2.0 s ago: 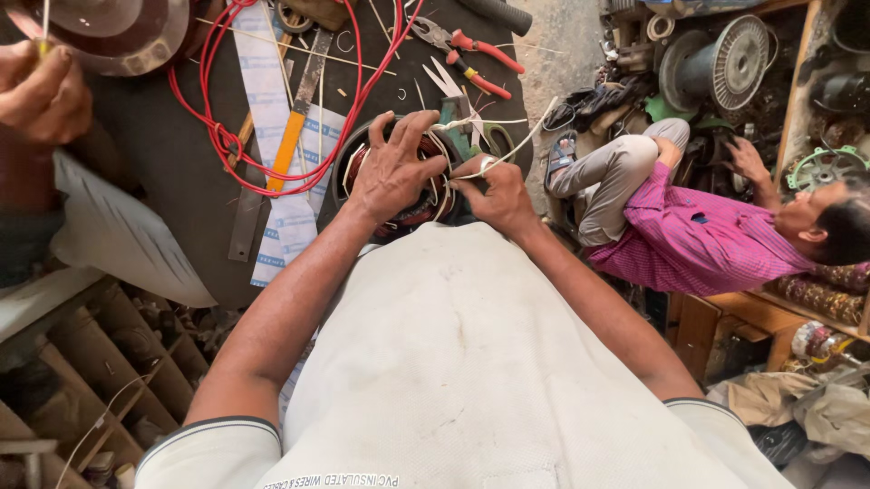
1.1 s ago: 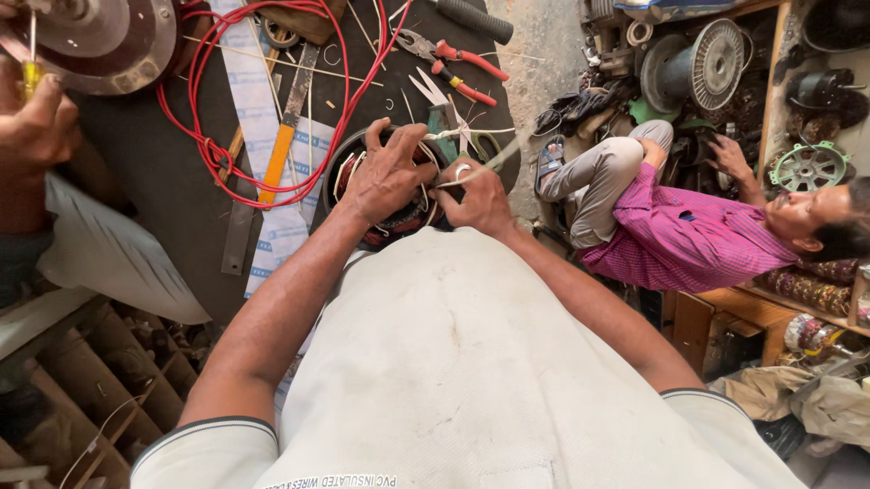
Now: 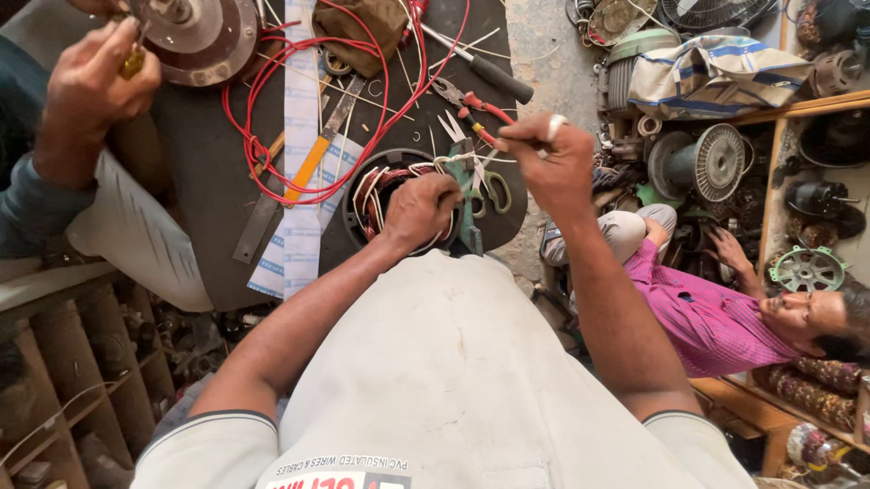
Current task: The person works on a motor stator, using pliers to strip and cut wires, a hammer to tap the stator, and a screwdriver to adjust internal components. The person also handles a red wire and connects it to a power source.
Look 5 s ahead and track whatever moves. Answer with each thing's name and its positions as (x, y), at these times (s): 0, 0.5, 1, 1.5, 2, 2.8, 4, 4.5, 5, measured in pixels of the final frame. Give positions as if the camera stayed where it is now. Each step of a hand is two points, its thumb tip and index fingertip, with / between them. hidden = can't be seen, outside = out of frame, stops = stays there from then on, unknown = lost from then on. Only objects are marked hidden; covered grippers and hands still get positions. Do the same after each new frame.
white sleeved lead wire: (476, 163) (454, 150) (468, 135) (483, 135) (503, 182) (492, 185) (491, 160) (505, 168) (522, 182)
left hand: (459, 194)/(452, 190) (445, 176)/(430, 166) (466, 156)/(452, 141) (475, 157)/(459, 145) (478, 197)/(471, 193) (435, 223)/(469, 196) (428, 147)/(430, 141) (454, 165)/(457, 160) (490, 195)/(485, 187)
right hand: (504, 139)/(506, 133) (469, 137)/(469, 131) (492, 119)/(492, 113) (507, 120)/(502, 113) (530, 167)/(532, 165) (490, 210)/(480, 191) (440, 161)/(443, 155) (476, 189)/(482, 166) (564, 168)/(564, 160)

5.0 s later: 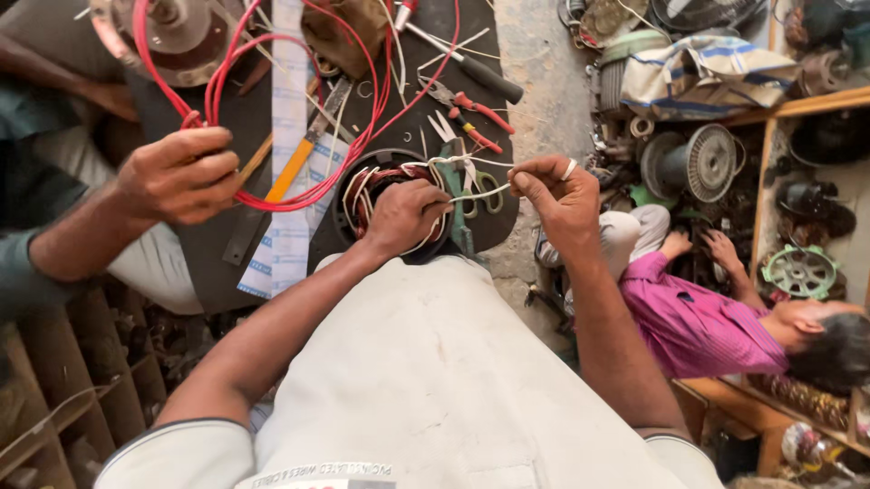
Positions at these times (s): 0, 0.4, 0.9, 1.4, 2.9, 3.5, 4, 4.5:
white sleeved lead wire: (481, 194) (476, 183) (467, 142) (476, 129) (450, 134) (421, 141) (431, 159) (447, 162)
left hand: (450, 207)/(446, 199) (439, 198)/(437, 201) (455, 174)/(438, 152) (477, 162)/(452, 128) (434, 165)/(438, 156) (424, 165)/(423, 168) (425, 169)/(432, 155) (430, 167)/(435, 160)
right hand: (520, 179)/(520, 172) (506, 169)/(506, 168) (480, 112)/(478, 109) (486, 100)/(483, 98) (463, 94)/(464, 95) (415, 104)/(411, 102) (437, 193)/(428, 185) (473, 148)/(474, 148)

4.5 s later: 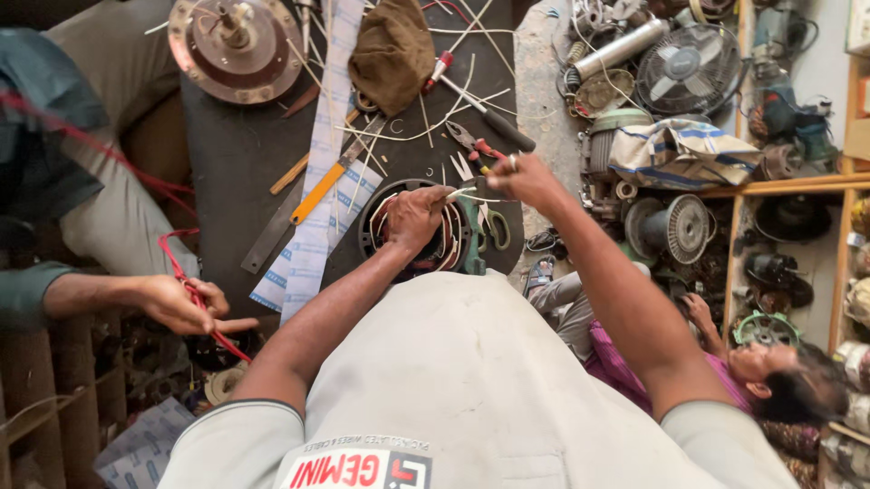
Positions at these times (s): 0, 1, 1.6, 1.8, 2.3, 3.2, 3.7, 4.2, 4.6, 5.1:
red wire lead: (193, 296) (193, 296) (284, 313) (288, 329) (374, 328) (428, 353) (422, 313) (422, 292) (426, 298) (434, 292)
white sleeved lead wire: (465, 192) (481, 184) hidden hidden hidden hidden hidden hidden hidden hidden
left hand: (448, 194)/(453, 189) (446, 198)/(443, 178) (364, 319)/(341, 313) (370, 313)/(361, 321) (473, 312)/(440, 268) (311, 398)/(317, 366) (320, 339)/(353, 276) (295, 339)/(331, 275) (300, 343)/(336, 278) (307, 346)/(339, 280)
right hand: (488, 183)/(488, 183) (660, 488)/(642, 474) (785, 262)/(767, 240) (631, 231)/(621, 211) (464, 302)/(452, 296) (475, 340)/(476, 334) (471, 334)/(472, 320) (464, 323)/(459, 320) (468, 320)/(463, 319) (479, 308)/(470, 302)

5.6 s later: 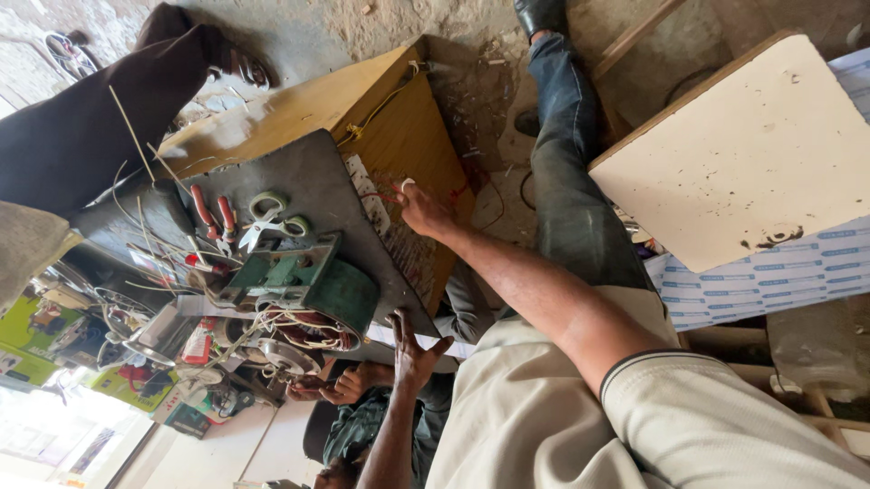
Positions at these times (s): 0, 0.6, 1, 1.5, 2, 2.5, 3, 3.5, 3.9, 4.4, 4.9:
red wire lead: (397, 190) (387, 192) (377, 192) (382, 194) (395, 201) (408, 207) (397, 192) (397, 192) hidden hidden hidden
left hand: (455, 337)/(397, 301) (456, 336)/(399, 301) (455, 337)/(398, 303) (459, 335)/(403, 306) (456, 333)/(399, 300) (464, 326)/(412, 299) (420, 310)/(388, 313) (344, 355)/(327, 363) (345, 337)/(300, 352) (343, 319)/(301, 311) (342, 326)/(325, 322)
right hand: (388, 185)/(386, 172) (377, 182)/(384, 177) (366, 186)/(385, 195) (368, 191)/(359, 197) (369, 184)/(362, 170) (366, 186)/(364, 169) (350, 133)/(349, 111) (420, 67)/(413, 44) (164, 113)/(154, 109) (322, 345)/(294, 340) (345, 319)/(315, 313)

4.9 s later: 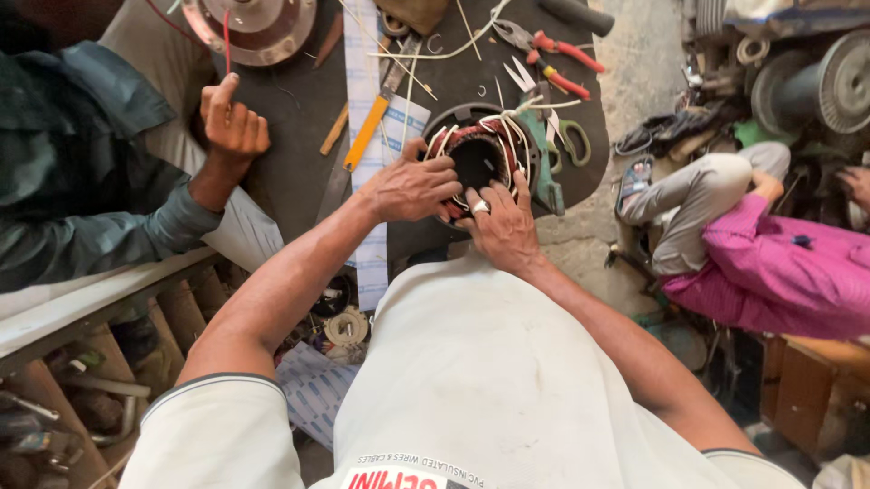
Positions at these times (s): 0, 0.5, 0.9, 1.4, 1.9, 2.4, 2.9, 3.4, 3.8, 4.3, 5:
left hand: (446, 212)/(451, 193) (445, 207)/(445, 199) (441, 214)/(462, 180) (445, 205)/(460, 182) (443, 205)/(451, 194) (445, 206)/(451, 191) (447, 203)/(446, 194) (447, 221)/(439, 173) (516, 216)/(495, 177) (525, 189)/(501, 175) (495, 185)/(491, 177)
right hand: (465, 223)/(471, 190) (467, 220)/(470, 199) (457, 230)/(472, 198) (466, 219)/(469, 190) (465, 215)/(467, 185) (455, 210)/(467, 209) (458, 200)/(473, 200) (556, 259)/(565, 242) (562, 197)/(556, 168) (528, 169)/(493, 162) (510, 167)/(505, 156)

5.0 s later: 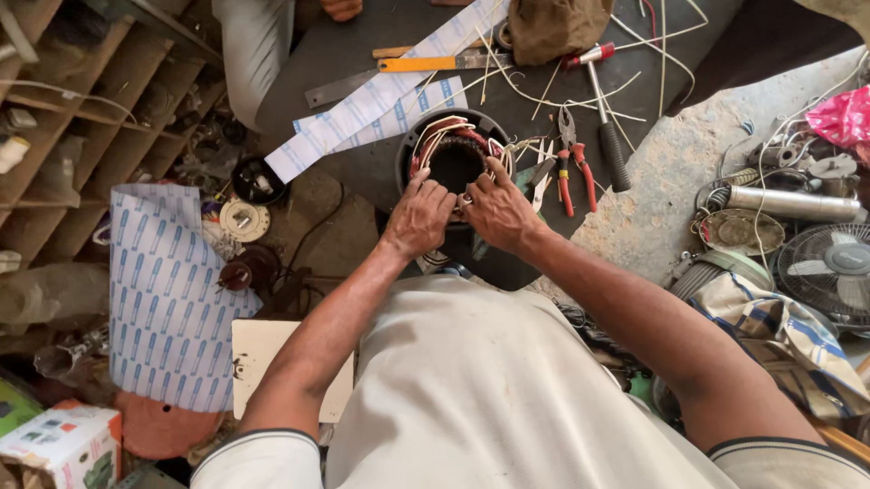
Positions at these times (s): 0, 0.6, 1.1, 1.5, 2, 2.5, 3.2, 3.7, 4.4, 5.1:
left hand: (446, 210)/(449, 201) (445, 242)/(450, 202) (435, 233)/(446, 217) (435, 212)/(433, 206) (443, 238)/(436, 235) (442, 236)/(436, 231) (445, 213)/(447, 210) (440, 228)/(449, 196) (452, 225)/(447, 179) (446, 231)/(447, 189)
right hand: (468, 211)/(473, 203) (462, 223)/(464, 201) (461, 238)/(462, 217) (463, 247)/(459, 214) (473, 269)/(465, 244) (473, 270)/(472, 263) (471, 220)/(470, 212) (529, 261)/(544, 242) (520, 348)/(526, 339) (529, 354)/(533, 348)

